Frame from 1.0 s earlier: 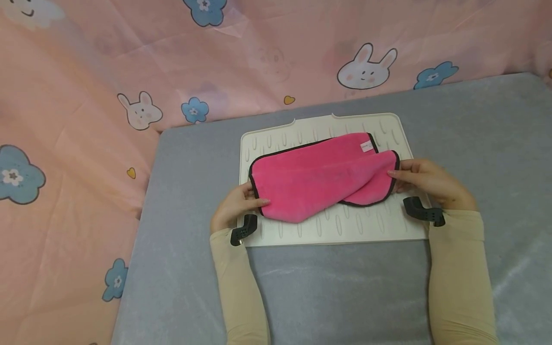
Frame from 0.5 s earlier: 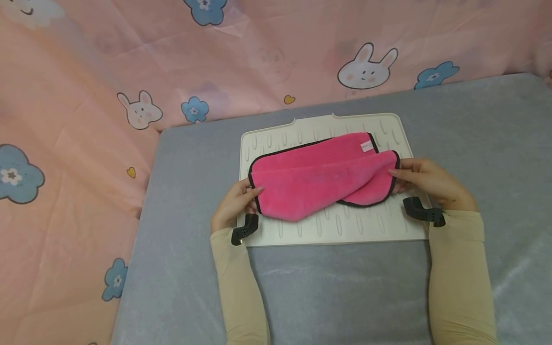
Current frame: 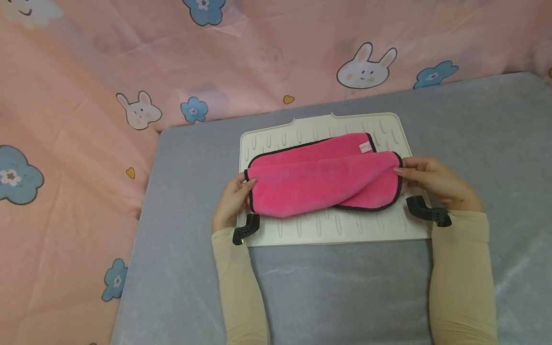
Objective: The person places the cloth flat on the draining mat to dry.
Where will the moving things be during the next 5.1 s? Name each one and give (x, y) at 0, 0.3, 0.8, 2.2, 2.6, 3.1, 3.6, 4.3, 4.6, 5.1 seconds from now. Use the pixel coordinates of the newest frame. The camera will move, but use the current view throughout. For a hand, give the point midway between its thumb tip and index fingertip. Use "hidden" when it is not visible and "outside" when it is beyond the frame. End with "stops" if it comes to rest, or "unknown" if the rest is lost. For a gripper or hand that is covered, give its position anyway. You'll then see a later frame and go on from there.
left hand: (266, 179) (272, 189) (269, 190) (268, 183) (275, 202) (262, 179) (263, 182) (260, 171) (262, 173) (261, 163)
right hand: (398, 175) (399, 177) (398, 177) (398, 167) (395, 178) (400, 179) (407, 194) (390, 150) (375, 139) (378, 132)

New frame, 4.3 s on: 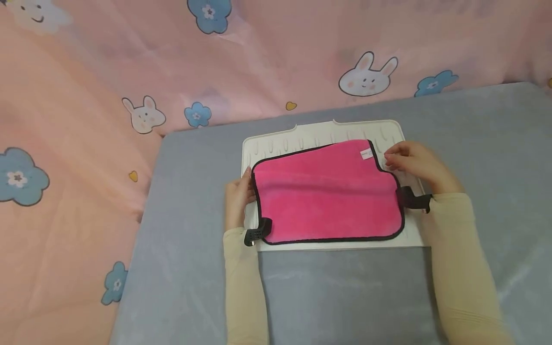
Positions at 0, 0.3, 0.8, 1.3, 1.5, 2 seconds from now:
left hand: (262, 175) (264, 177) (263, 168) (269, 170) (268, 170) (271, 187)
right hand: (391, 156) (376, 145) (379, 138) (381, 130) (382, 123) (385, 159)

